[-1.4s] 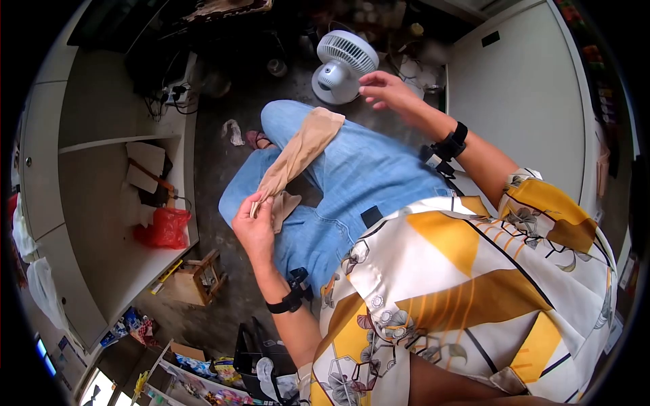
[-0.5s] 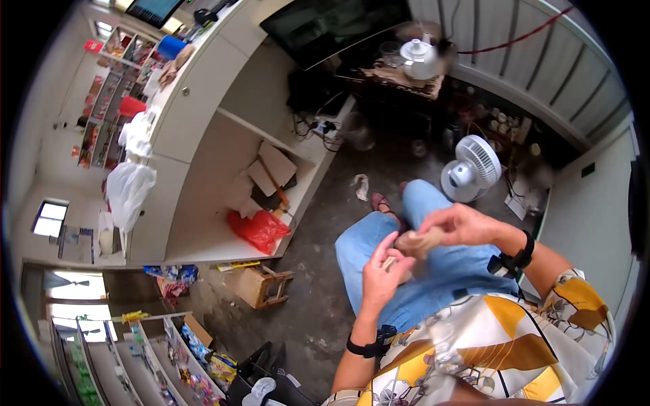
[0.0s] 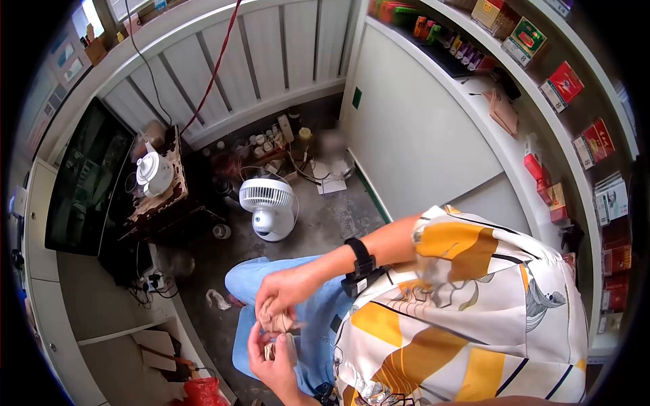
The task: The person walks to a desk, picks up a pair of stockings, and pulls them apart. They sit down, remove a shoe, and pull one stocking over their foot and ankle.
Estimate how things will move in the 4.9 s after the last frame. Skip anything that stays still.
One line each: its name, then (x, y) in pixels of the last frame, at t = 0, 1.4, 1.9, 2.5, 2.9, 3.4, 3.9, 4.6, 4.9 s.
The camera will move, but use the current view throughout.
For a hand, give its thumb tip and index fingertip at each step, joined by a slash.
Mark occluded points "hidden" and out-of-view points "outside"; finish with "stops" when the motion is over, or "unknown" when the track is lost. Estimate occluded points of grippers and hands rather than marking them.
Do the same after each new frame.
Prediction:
beige stocking: (279, 347) (288, 347) (231, 376) (260, 381) (253, 360) (261, 362) (260, 358) outside outside
beige stocking: (282, 349) (291, 350) (235, 378) (266, 382) (256, 361) (263, 363) (263, 359) outside outside
spare beige stockings: (276, 319) (526, 140) hidden hidden hidden hidden hidden hidden hidden
left hand: (275, 334)/(267, 328) (270, 332)/(262, 321) (202, 376)/(197, 352) (233, 393)/(219, 379) (247, 372)/(254, 370) (266, 362)/(267, 357) (265, 358)/(268, 355) outside outside
right hand: (267, 317)/(263, 319) (521, 155)/(522, 154) (261, 343)/(216, 316) (250, 382)/(243, 378) (258, 366)/(250, 358) (267, 363)/(266, 354) (265, 361)/(264, 353) (216, 285)/(218, 286) (228, 245)/(235, 246)

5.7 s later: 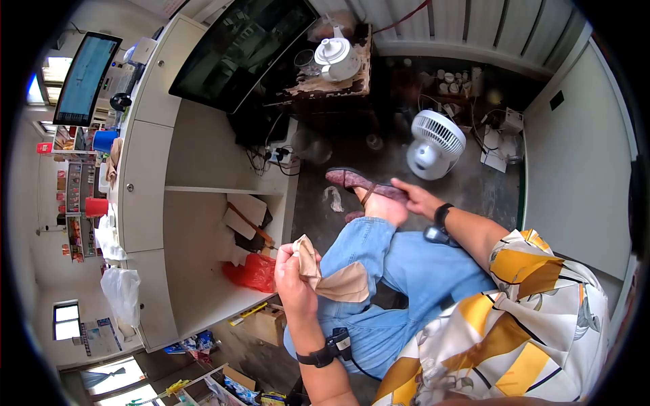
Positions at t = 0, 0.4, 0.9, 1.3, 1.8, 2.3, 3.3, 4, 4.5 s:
pink strap shoe: (364, 184) (359, 191) (358, 187) (352, 189) (347, 187) (352, 188) (328, 149) (294, 208) (304, 200)
beige stocking: (327, 276) (330, 281) (331, 282) (328, 278) (326, 280) (324, 281) (326, 290) hidden hidden
beige stocking: (330, 281) (332, 285) (334, 286) (331, 282) (329, 284) (327, 286) (329, 294) hidden hidden
left hand: (292, 252)/(300, 247) (298, 259)/(307, 253) (305, 262)/(312, 256) (298, 258)/(307, 253) (297, 264)/(304, 257) (293, 262)/(300, 258) (294, 270)/(300, 264) (321, 243)/(312, 221) (334, 243)/(324, 221)
right hand: (393, 180)/(386, 185) (386, 190)/(379, 193) (387, 185)/(387, 183) (378, 178)/(379, 167) (375, 182)/(365, 190) (377, 186)/(367, 196) (359, 141)/(347, 150) (341, 196)/(318, 210) (347, 190)/(327, 202)

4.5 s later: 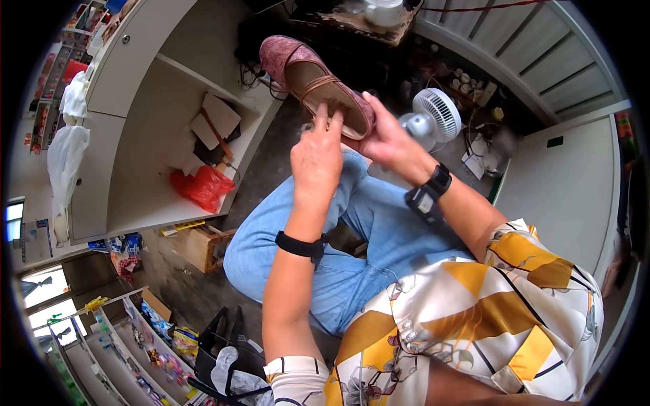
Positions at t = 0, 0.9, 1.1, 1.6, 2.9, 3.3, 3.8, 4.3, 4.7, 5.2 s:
pink strap shoe: (317, 86) (372, 166) (372, 166) (372, 166) (372, 166) (372, 166) (372, 166) (372, 166) hidden hidden
beige stocking: hidden (300, 188) (303, 180) (308, 175) (326, 124) (314, 71) (266, 95) (284, 93) (281, 110) (298, 132)
beige stocking: hidden (303, 194) (306, 186) (310, 182) (319, 165) (262, 145) (273, 164) (285, 130) hidden hidden
left hand: (330, 141)/(330, 113) (282, 168)/(280, 146) (284, 157)/(283, 135) (299, 151)/(293, 134) (300, 128)/(307, 128) (246, 125)/(241, 115) (259, 107)/(256, 112) (273, 103)/(267, 101) (281, 133)/(278, 127) (293, 141)/(294, 149)
right hand: (365, 94)/(339, 99) (409, 145)/(407, 162) (408, 152)/(404, 156) (368, 129)/(363, 132) (340, 103)/(329, 110) (329, 59)/(322, 71) (275, 64)/(270, 77) (293, 81)/(299, 76) (279, 106)/(276, 106) (303, 123)/(311, 130)

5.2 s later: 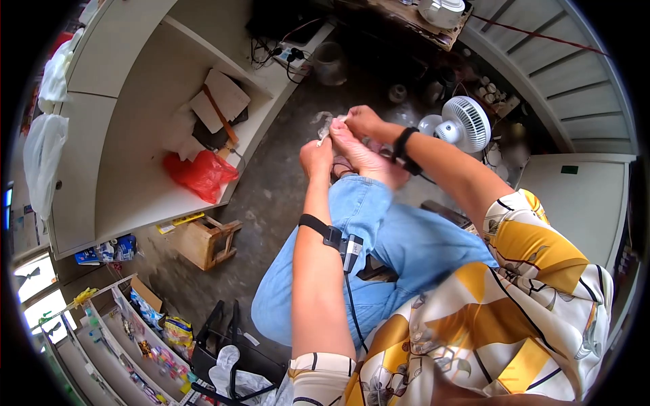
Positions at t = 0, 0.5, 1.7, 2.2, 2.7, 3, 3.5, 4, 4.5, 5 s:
beige stocking: (331, 128) (362, 138) (362, 125) (369, 136) (368, 135) (357, 123) (374, 128) (368, 140) (371, 144) (380, 156)
left hand: (327, 138)/(325, 147) (367, 153)/(358, 163) (354, 136)/(346, 130) (365, 151)/(368, 150) (381, 156)/(375, 154) (372, 141)/(365, 142) (388, 152)/(378, 154) (360, 166)/(357, 164) (362, 161)/(358, 158) (378, 161)/(381, 156)
right hand: (337, 118)/(344, 126) (366, 140)/(372, 146) (379, 128)/(382, 128) (386, 151)/(387, 154) (395, 153)/(394, 150) (378, 144)/(382, 138) (395, 142)/(398, 138) (393, 149)/(391, 139) (405, 185)/(403, 191) (412, 190)/(420, 190)

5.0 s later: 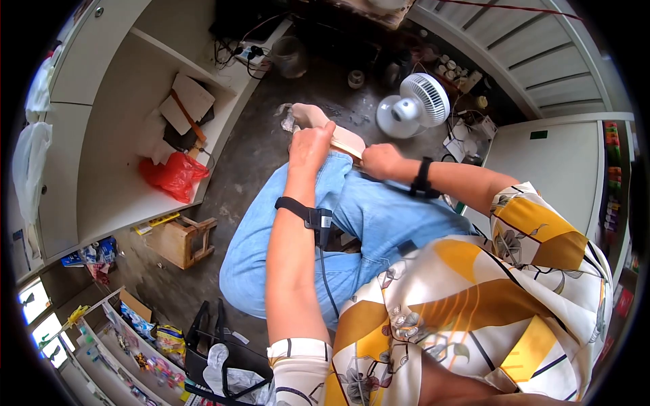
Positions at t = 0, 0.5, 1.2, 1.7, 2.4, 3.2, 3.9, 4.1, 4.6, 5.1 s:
beige stocking: (335, 137) (328, 137) (308, 119) (306, 113) (306, 113) hidden hidden hidden hidden hidden
beige stocking: hidden hidden (294, 146) (303, 140) (302, 217) (393, 302) (367, 275) (360, 274) (362, 258) (333, 245)
left hand: (323, 136)/(326, 131) (299, 144)/(300, 141) (337, 142)/(337, 142) (344, 139)/(344, 139) (281, 189)/(257, 151) (396, 279)/(388, 262) (366, 252)/(359, 238) (354, 246)/(348, 234) (353, 223)/(349, 213) (304, 219)/(301, 210)
right hand: (363, 163)/(373, 163) (346, 180)/(355, 176) (363, 163)/(366, 164) (366, 141)/(365, 142) (406, 136)/(399, 134) (448, 173)/(444, 173) (443, 167)/(440, 167) (432, 167)/(431, 169) (430, 161)/(428, 164) (423, 159)/(422, 161)

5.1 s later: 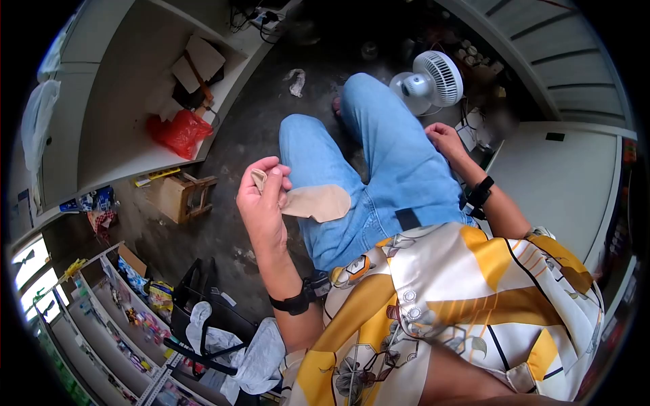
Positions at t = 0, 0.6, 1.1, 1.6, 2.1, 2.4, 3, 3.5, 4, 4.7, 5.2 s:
beige stocking: (305, 200) (275, 210) (274, 216) (281, 220) (287, 222) (289, 226) (314, 226) (317, 222) (329, 209) (280, 173) (298, 102)
left hand: (277, 168)/(276, 158) (304, 188)/(304, 180) (302, 195)/(301, 188) (318, 199)/(316, 189) (327, 200)/(325, 190) (337, 208)/(336, 197) (364, 221)/(362, 213) (373, 214)/(372, 207) (340, 207)/(341, 195) (246, 162)/(252, 138) (257, 98)/(272, 94)
right hand: (426, 132)/(424, 135) (416, 131)/(415, 133) (412, 132)/(411, 134) (415, 131)/(414, 134) (414, 132)/(413, 134) (417, 133)/(417, 135) (422, 141)/(420, 141) (428, 138)/(427, 140) (427, 119)/(424, 119) (285, 145)/(285, 146) (308, 80)/(304, 94)

